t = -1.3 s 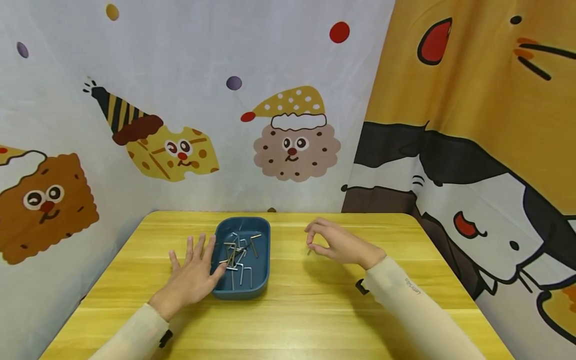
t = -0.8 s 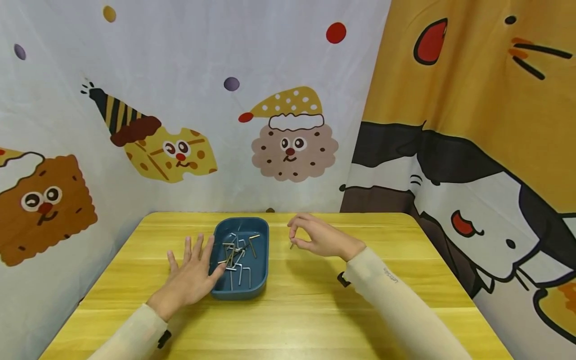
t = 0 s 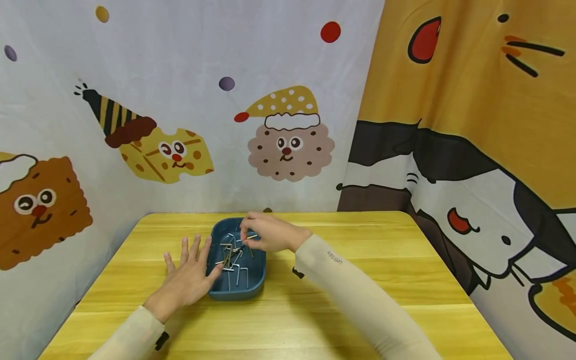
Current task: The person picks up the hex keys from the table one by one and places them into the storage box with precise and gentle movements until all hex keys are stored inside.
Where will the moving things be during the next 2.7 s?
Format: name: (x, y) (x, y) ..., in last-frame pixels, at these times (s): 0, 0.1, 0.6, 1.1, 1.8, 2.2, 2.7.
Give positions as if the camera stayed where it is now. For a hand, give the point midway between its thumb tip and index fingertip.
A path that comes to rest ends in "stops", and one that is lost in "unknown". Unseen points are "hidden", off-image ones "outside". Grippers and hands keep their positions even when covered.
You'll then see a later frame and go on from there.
small silver hex key: (243, 247) (238, 248) (227, 253) hidden hidden hidden hidden
right hand: (245, 244) (240, 245) (228, 251) (231, 246) (256, 244) (285, 245) (319, 251)

